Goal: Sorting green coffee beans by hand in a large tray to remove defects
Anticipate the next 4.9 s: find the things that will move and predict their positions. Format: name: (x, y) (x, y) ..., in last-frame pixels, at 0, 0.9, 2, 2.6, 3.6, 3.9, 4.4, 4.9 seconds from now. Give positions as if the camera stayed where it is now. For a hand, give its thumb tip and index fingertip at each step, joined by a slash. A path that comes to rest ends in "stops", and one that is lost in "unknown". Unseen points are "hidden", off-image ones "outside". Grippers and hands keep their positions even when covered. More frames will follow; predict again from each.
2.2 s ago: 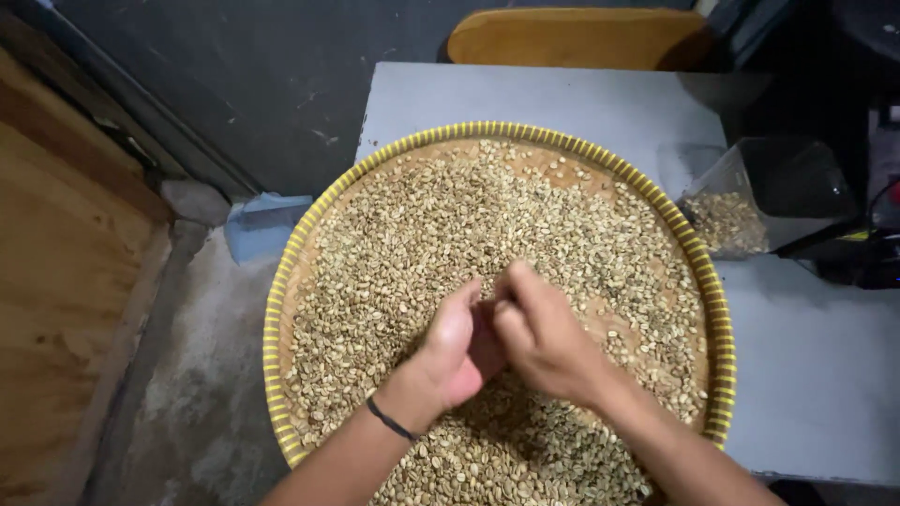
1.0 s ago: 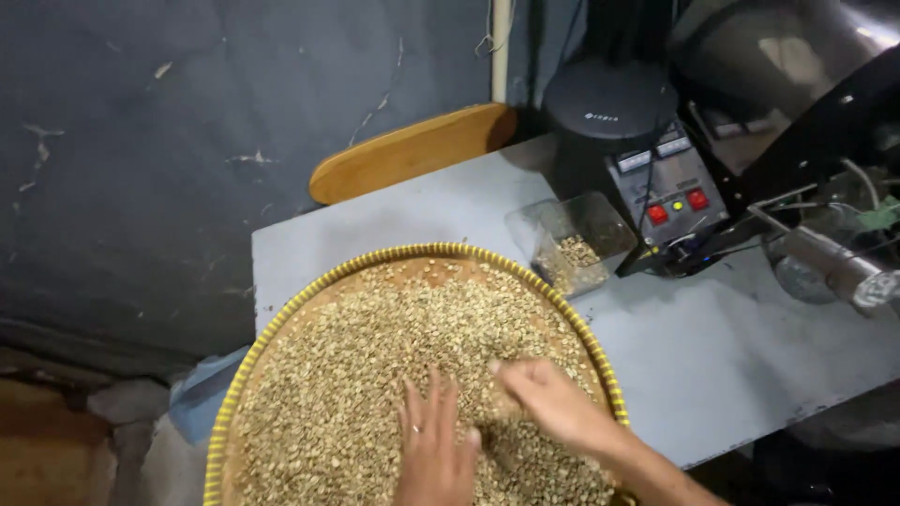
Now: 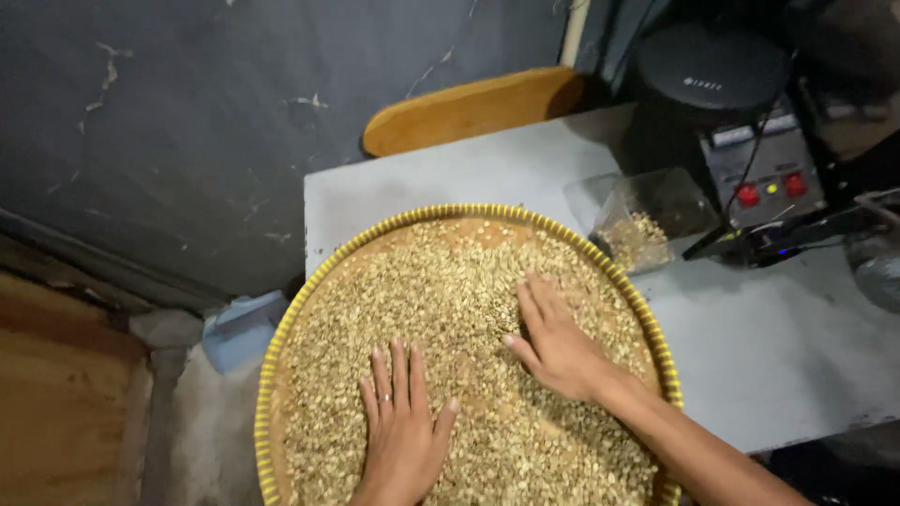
left hand: (455, 398)/(413, 347) (440, 404)/(410, 351) (458, 414)/(458, 407) (437, 402)/(444, 404) (462, 429)/(462, 428) (462, 422)/(458, 426) (427, 389)/(426, 379) (437, 350)/(447, 354)
right hand: (506, 338)/(519, 281) (502, 472)/(463, 455) (485, 375)/(491, 369) (480, 420)/(472, 419) (494, 388)/(483, 400) (487, 419)/(477, 416) (494, 374)/(496, 371) (469, 367)/(467, 359)

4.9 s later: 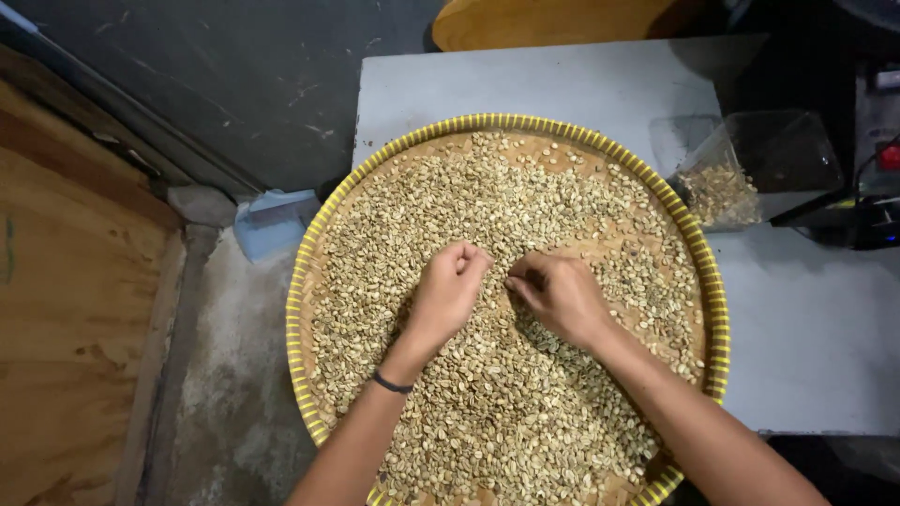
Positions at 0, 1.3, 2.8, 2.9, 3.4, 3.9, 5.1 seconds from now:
left hand: (486, 262)/(494, 269) (446, 229)/(459, 237) (481, 269)/(488, 263) (489, 275)/(492, 270) (457, 240)/(470, 244) (490, 266)/(491, 255) (449, 233)/(461, 237)
right hand: (511, 289)/(509, 281) (502, 270)/(504, 265) (535, 248)/(518, 245) (531, 251)/(516, 246) (501, 282)/(500, 277) (541, 241)/(521, 243) (496, 264)/(490, 253)

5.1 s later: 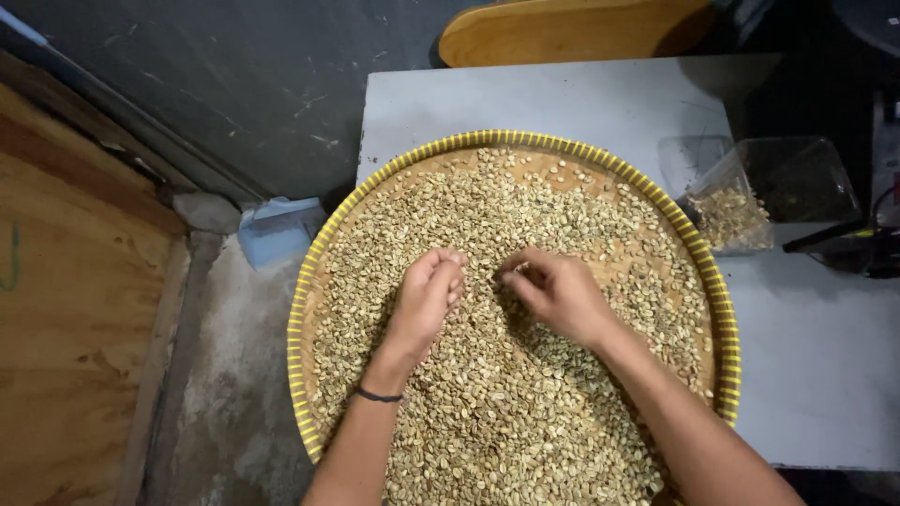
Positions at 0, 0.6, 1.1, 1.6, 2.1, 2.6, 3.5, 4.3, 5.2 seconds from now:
left hand: (454, 259)/(466, 263) (485, 292)/(488, 289) (482, 299)/(483, 298) (471, 262)/(479, 278) (478, 280)/(481, 281) (498, 307)/(503, 298) (511, 323)/(520, 321) (485, 281)/(494, 287) (515, 329)/(515, 327)
right hand: (502, 291)/(496, 280) (521, 299)/(514, 290) (513, 308)/(507, 297) (548, 269)/(550, 281) (504, 307)/(494, 293) (527, 296)/(529, 291) (534, 325)/(536, 314) (532, 316)/(525, 314) (565, 313)/(560, 315)

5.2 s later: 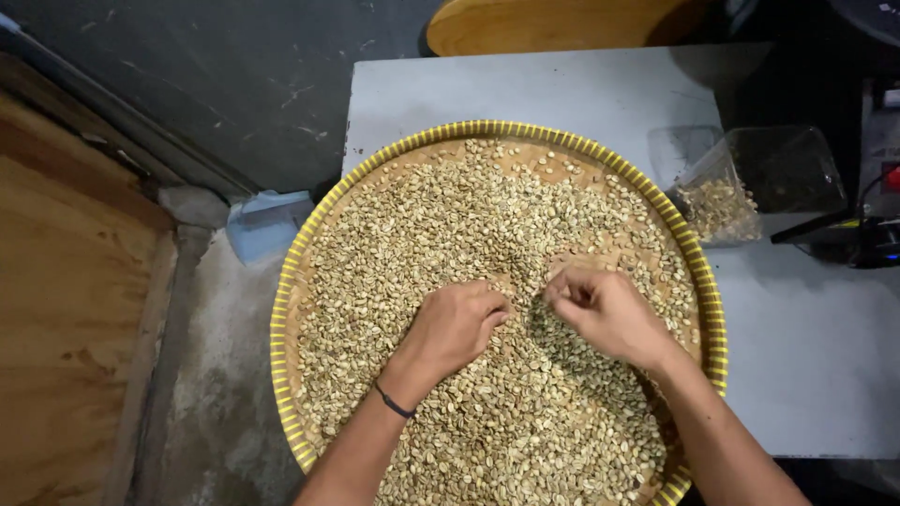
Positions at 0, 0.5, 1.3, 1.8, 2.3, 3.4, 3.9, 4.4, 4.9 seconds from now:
left hand: (502, 320)/(502, 319) (502, 322)/(514, 318) (518, 325)/(512, 324) (530, 330)/(537, 328) (531, 325)/(527, 326) (500, 288)/(503, 285) (482, 288)/(481, 289) (451, 257)/(441, 269) (488, 272)/(490, 271)
right hand: (552, 304)/(548, 306) (538, 334)/(542, 324) (564, 316)/(561, 315) (570, 321)/(564, 310) (555, 322)/(547, 310) (567, 304)/(553, 306) (511, 268)/(511, 262) (563, 237)/(565, 247) (547, 273)/(534, 273)

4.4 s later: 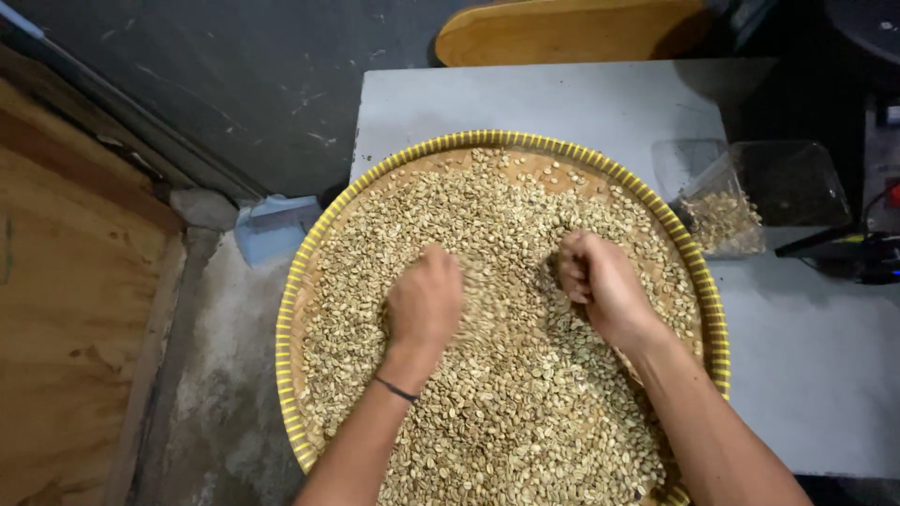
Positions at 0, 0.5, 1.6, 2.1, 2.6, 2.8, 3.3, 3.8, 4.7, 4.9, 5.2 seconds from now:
left hand: (457, 263)/(446, 275) (493, 279)/(495, 278) (470, 275)/(469, 271) (435, 269)/(434, 264) (413, 281)/(415, 279) (405, 298)/(407, 300) (422, 346)/(438, 340) (438, 352)/(440, 349) (403, 305)/(415, 308) (430, 340)/(444, 331) (425, 329)/(436, 318)
right hand: (567, 246)/(569, 256) (551, 282)/(538, 281) (512, 248)/(487, 249) (535, 248)/(516, 249) (444, 355)/(436, 341) (450, 358)/(440, 348) (499, 307)/(488, 294) (465, 340)/(453, 331) (496, 300)/(485, 308) (487, 308)/(474, 327) (485, 327)/(472, 313)

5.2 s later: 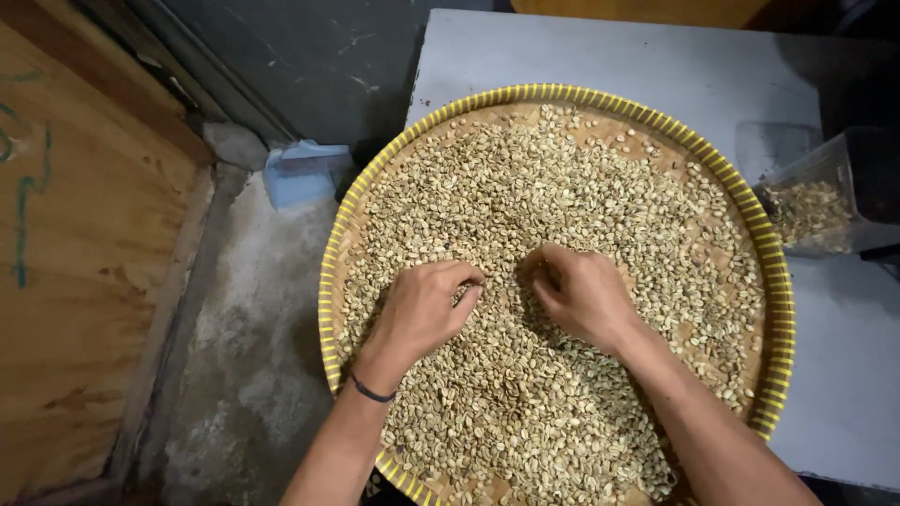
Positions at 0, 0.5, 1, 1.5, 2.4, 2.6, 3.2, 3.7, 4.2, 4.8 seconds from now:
left hand: (471, 288)/(483, 278) (444, 254)/(456, 266) (433, 246)/(437, 252) (504, 269)/(506, 269) (461, 263)/(469, 252) (463, 265)/(471, 259) (457, 246)/(464, 251) (471, 254)/(471, 258) (444, 247)/(464, 249) (462, 301)/(477, 291)
right hand: (533, 293)/(521, 277) (515, 295)/(509, 287) (561, 251)/(576, 257) (588, 236)/(584, 229) (535, 266)/(522, 247) (511, 278)/(498, 266) (540, 261)/(538, 260) (506, 285)/(495, 274) (516, 281)/(502, 273) (499, 283)/(492, 276)

